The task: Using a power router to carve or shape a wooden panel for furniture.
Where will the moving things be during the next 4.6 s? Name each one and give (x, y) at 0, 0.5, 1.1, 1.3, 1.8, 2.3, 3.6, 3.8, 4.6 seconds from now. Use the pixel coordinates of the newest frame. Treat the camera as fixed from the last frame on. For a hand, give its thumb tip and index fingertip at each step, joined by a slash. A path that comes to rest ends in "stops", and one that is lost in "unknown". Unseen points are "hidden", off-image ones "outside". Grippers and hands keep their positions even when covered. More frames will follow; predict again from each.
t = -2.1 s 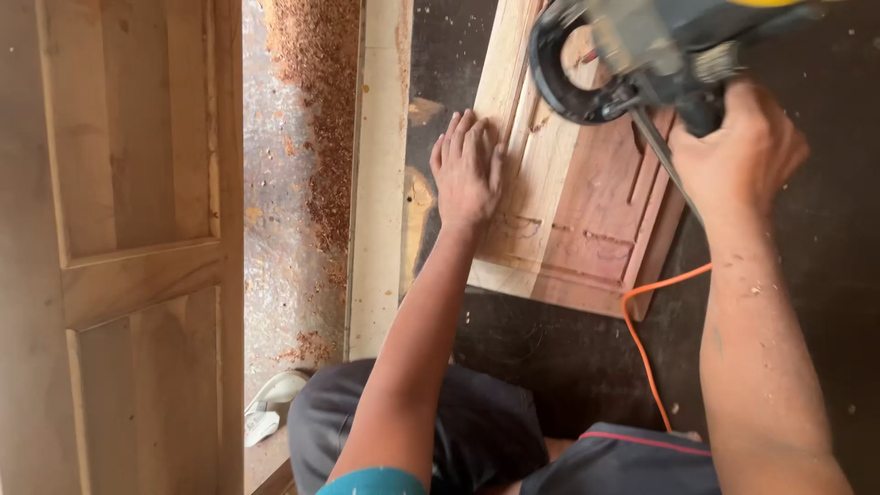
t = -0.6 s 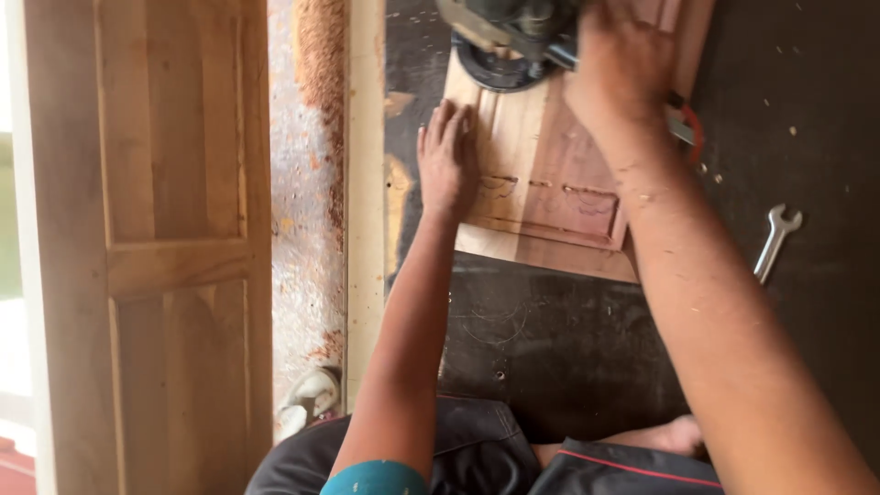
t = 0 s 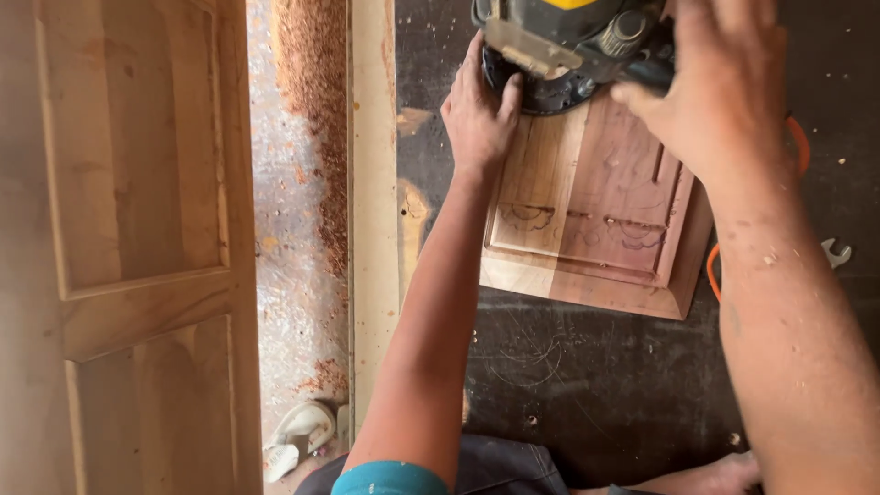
right hand: (641, 69)/(662, 15) (592, 44)/(638, 19) (602, 32)/(641, 10) (622, 39)/(636, 23) (615, 47)/(654, 17) (646, 37)/(645, 15) (666, 62)/(728, 14) (660, 51)/(716, 12) (640, 56)/(653, 33)

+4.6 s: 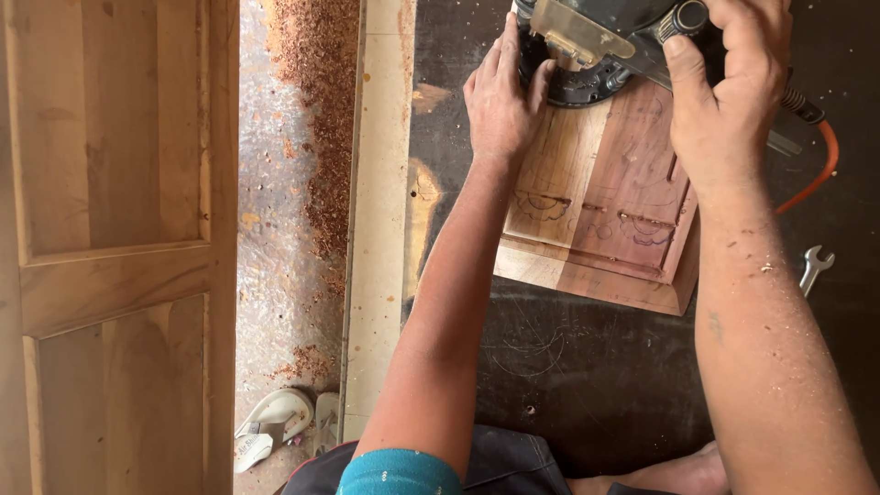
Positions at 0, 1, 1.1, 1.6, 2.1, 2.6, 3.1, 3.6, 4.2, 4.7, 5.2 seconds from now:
black and yellow power router with orange cord: (600, 25) (594, 32) (594, 33) (593, 32) (588, 34) (588, 30) (590, 33) (586, 39) (605, 33) (621, 5) (624, 2)
left hand: (551, 63)/(507, 12) (543, 65)/(504, 15) (541, 63)/(503, 15) (541, 68)/(501, 18) (545, 68)/(502, 19) (543, 67)/(502, 16) (535, 64)/(499, 17) (532, 66)/(494, 20) (543, 64)/(497, 16) (544, 55)/(499, 8) (551, 54)/(509, 6)
right hand: (679, 52)/(699, 28) (683, 75)/(738, 20) (685, 75)/(738, 25) (680, 80)/(733, 31) (664, 75)/(686, 22) (644, 74)/(702, 33) (685, 82)/(734, 40) (681, 85)/(729, 56) (676, 73)/(737, 1) (700, 49)/outside (702, 56)/(750, 2)

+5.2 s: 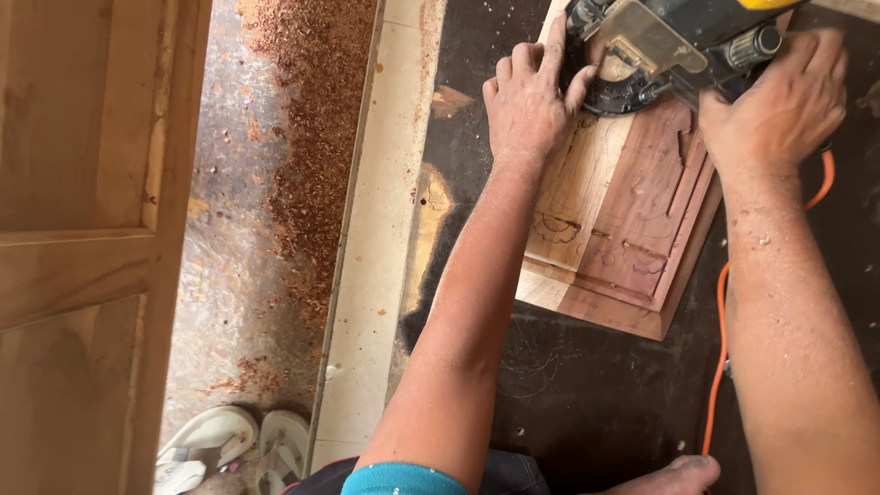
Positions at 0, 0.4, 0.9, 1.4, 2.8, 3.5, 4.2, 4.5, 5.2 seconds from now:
black and yellow power router with orange cord: (671, 36) (653, 49) (636, 48) (625, 42) (604, 45) (611, 52) (611, 53) (613, 58) (614, 63)
left hand: (594, 74)/(561, 18) (590, 79)/(558, 19) (590, 77)/(565, 21) (580, 55)/(567, 22) (559, 51)/(549, 9) (566, 54)/(554, 9) (568, 59)/(550, 16) (576, 58)/(559, 17) (566, 81)/(555, 66)
right hand: (726, 99)/(784, 58) (719, 95)/(772, 61) (653, 107)/(671, 87) (647, 113)/(673, 72) (634, 101)/(647, 79) (643, 103)/(657, 78) (644, 104)/(664, 75) (648, 113)/(673, 74) (644, 125)/(644, 112)

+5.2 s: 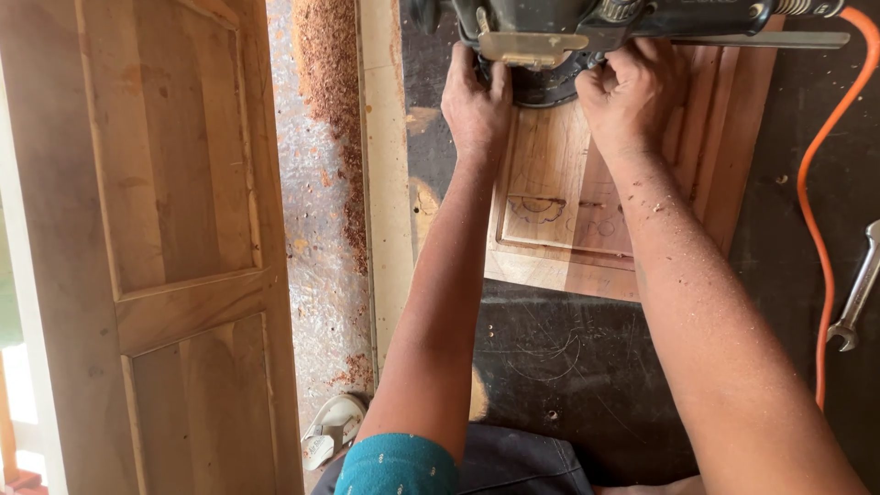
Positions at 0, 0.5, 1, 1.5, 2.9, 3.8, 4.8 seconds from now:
black and yellow power router with orange cord: (542, 25) (541, 21) (532, 26) (538, 40) (535, 50) (539, 50) (535, 60)
left hand: (499, 60)/(486, 51) (498, 51)/(476, 27) (490, 53)/(469, 30) (496, 75)/(479, 55) (499, 94)/(488, 94) (497, 87)/(480, 74) (497, 78)/(475, 60)
right hand: (604, 69)/(597, 58) (605, 56)/(600, 35) (595, 62)/(598, 49) (597, 86)/(597, 64) (607, 87)/(606, 84) (601, 82)/(605, 79) (606, 80)/(609, 73)

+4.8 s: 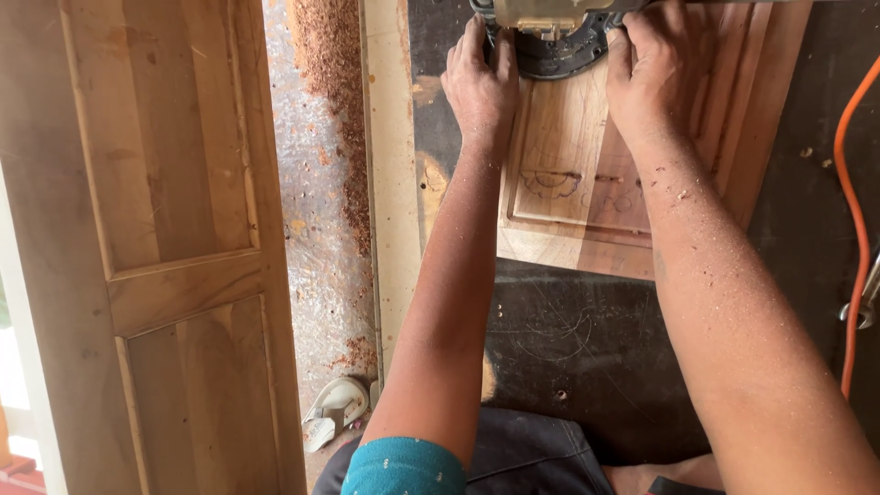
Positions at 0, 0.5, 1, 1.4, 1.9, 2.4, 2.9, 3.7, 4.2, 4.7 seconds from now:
black and yellow power router with orange cord: (545, 14) (543, 13) (548, 8) (538, 19) (533, 36) (534, 45) (528, 57) (521, 63) (515, 68) (509, 72)
left hand: (503, 34)/(480, 14) (501, 38)/(477, 16) (502, 46)/(476, 25) (500, 59)/(476, 43) (497, 85)/(472, 69) (499, 90)/(469, 71) (500, 106)/(470, 90) (494, 109)/(464, 99) (489, 112)/(469, 108) (484, 113)/(468, 107)
right hand: (620, 38)/(623, 29) (612, 36)/(617, 30) (612, 49)/(607, 33) (609, 59)/(604, 44) (596, 77)/(599, 63) (604, 81)/(601, 70) (600, 91)/(604, 87) (595, 90)/(599, 88) (592, 92)/(596, 91) (591, 92)/(592, 92)

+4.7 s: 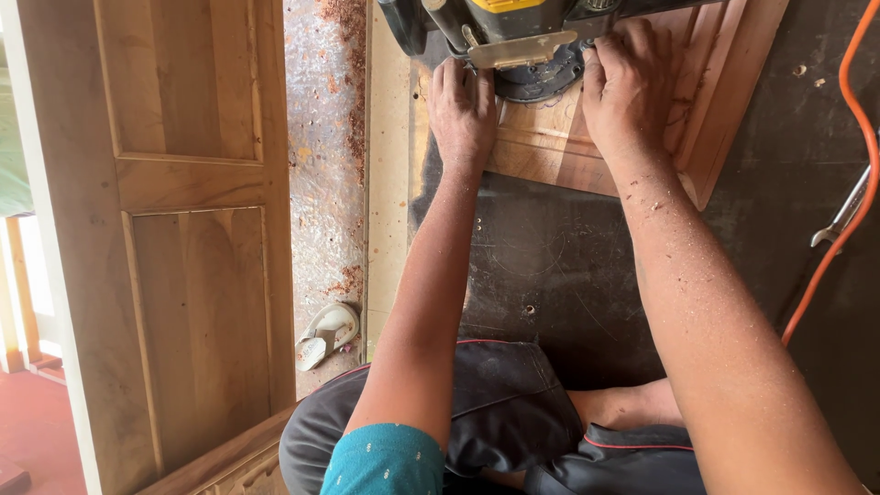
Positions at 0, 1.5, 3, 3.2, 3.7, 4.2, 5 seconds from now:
black and yellow power router with orange cord: (516, 28) (503, 29) (494, 28) (495, 14) (499, 4) outside outside
left hand: (487, 69)/(471, 61) (484, 71)/(468, 68) (488, 67)/(456, 51) (491, 65)/(460, 49) (490, 66)/(478, 60) (494, 53)/(484, 46) (496, 39)/(485, 32)
right hand: (597, 56)/(598, 56) (593, 56)/(591, 47) (592, 55)/(598, 60) (590, 54)/(596, 54) (601, 52)/(602, 35) (612, 39)/(615, 30) (611, 33)/(618, 23)

